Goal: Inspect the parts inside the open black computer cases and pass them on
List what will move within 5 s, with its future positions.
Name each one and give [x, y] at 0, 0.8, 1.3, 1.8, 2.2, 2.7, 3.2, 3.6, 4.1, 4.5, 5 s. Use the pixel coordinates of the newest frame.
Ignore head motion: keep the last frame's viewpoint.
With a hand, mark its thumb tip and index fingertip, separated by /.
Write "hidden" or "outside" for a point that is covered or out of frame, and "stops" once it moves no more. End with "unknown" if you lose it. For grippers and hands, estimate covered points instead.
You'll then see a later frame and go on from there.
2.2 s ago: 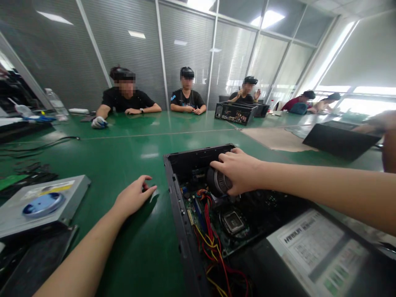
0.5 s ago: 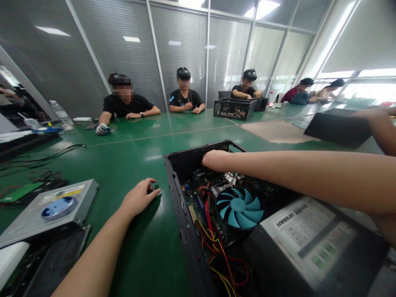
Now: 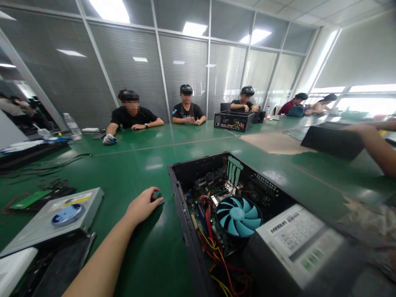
black computer case with blue fan and grey power supply: [206, 179] [166, 141] [147, 124] stops
black computer case with round grey cooler: [334, 139] [334, 139] [334, 139] [334, 139] [334, 139] [258, 144] [256, 146] [247, 176] [245, 211] [247, 217] [247, 217]
narrow red expansion card: hidden hidden hidden hidden hidden hidden hidden hidden [212, 174] [209, 179] [204, 167]
left hand: [162, 197]/[159, 193] [140, 188]/[139, 187] [141, 189]/[140, 188] [150, 189]/[147, 187] [155, 189]/[152, 188] [156, 189]/[153, 188] [158, 189]/[155, 189] [157, 184]/[155, 184] [153, 181]/[158, 181] [164, 185]/[166, 185] [165, 186]/[166, 186]

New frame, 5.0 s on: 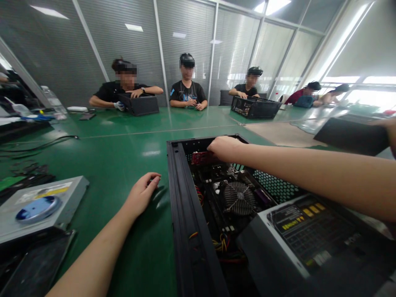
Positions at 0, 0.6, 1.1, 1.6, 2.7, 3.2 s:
black computer case with round grey cooler: [254, 214] [254, 214] hidden hidden [153, 117] [153, 117]
narrow red expansion card: [206, 158] [210, 165] [215, 162] [215, 162] hidden hidden
left hand: [159, 178]/[161, 177] [160, 178]/[162, 177] [154, 177]/[156, 177] [128, 173]/[125, 169] [141, 180]/[139, 171] [148, 183]/[147, 174]

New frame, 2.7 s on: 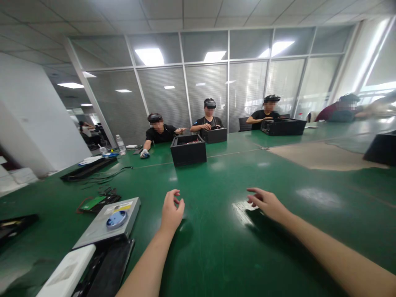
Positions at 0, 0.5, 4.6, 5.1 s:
right hand: [249, 195]/[246, 189] [256, 191]/[252, 191] [254, 199]/[250, 199] [254, 200]/[251, 200]

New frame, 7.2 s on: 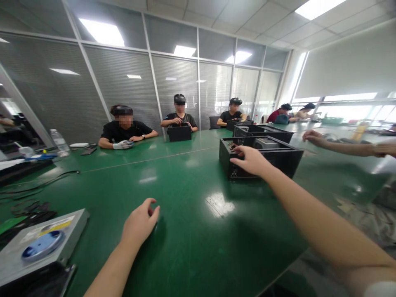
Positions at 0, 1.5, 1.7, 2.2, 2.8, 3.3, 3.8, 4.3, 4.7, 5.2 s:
black computer case with yellow-labelled power supply: [260, 158] [234, 215] [230, 213] [229, 215] [228, 219] [233, 220] [190, 180] [175, 166] [182, 132] [182, 132]
graphics card with red fan and flame pattern: hidden [217, 187] [207, 191] [202, 178] [200, 170] [203, 188] [200, 193] hidden hidden hidden
black computer case with small black fan and copper heatsinks: [263, 132] [263, 132] [263, 132] [263, 132] [263, 132] [263, 132] [263, 132] [263, 132] [263, 132] [239, 154]
left hand: [157, 207]/[155, 204] [186, 296]/[195, 234] outside/[196, 254] unknown
right hand: [232, 158]/[233, 152] [224, 187]/[216, 176] [211, 190]/[200, 173] [212, 183]/[201, 169] [207, 168]/[201, 160] [207, 190]/[204, 177] unknown

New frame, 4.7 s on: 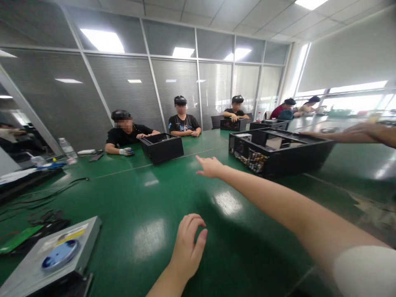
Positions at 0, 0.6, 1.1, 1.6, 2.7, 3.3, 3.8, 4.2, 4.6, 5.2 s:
black computer case with small black fan and copper heatsinks: [278, 152] [249, 156] [253, 164] [280, 221] [264, 224] [234, 201] [216, 187] [159, 156] [157, 151] [157, 151]
wide red graphics card: hidden hidden hidden [287, 247] [272, 207] [260, 246] [260, 246] hidden hidden hidden
left hand: [204, 233]/[207, 230] [204, 225]/[206, 229] [191, 215]/[193, 217] [173, 218]/[175, 207] [186, 221]/[186, 212] [164, 211]/[164, 205] [114, 210]/[116, 205] [155, 215]/[156, 210] [168, 212]/[168, 208] [168, 213]/[164, 214]
right hand: [198, 173]/[199, 159] [225, 157]/[228, 156] [225, 166]/[232, 169] outside [279, 235]/[287, 248] unknown

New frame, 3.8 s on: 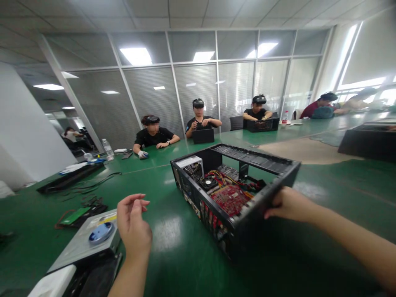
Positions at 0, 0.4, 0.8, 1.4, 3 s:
black computer case with small black fan and copper heatsinks: [232, 190] [178, 156] [176, 151] stops
black computer case with blue fan and white-labelled power supply: [370, 142] [370, 142] [370, 142] [370, 142] [285, 256]
left hand: [140, 200]/[142, 197] [173, 210]/[173, 205] [184, 208]/[184, 204] [184, 209]/[181, 209] [182, 208]/[192, 200]
right hand: [264, 213]/[281, 212] [169, 182]/[176, 173] [196, 199]/[198, 194] [237, 202]/[235, 197] outside

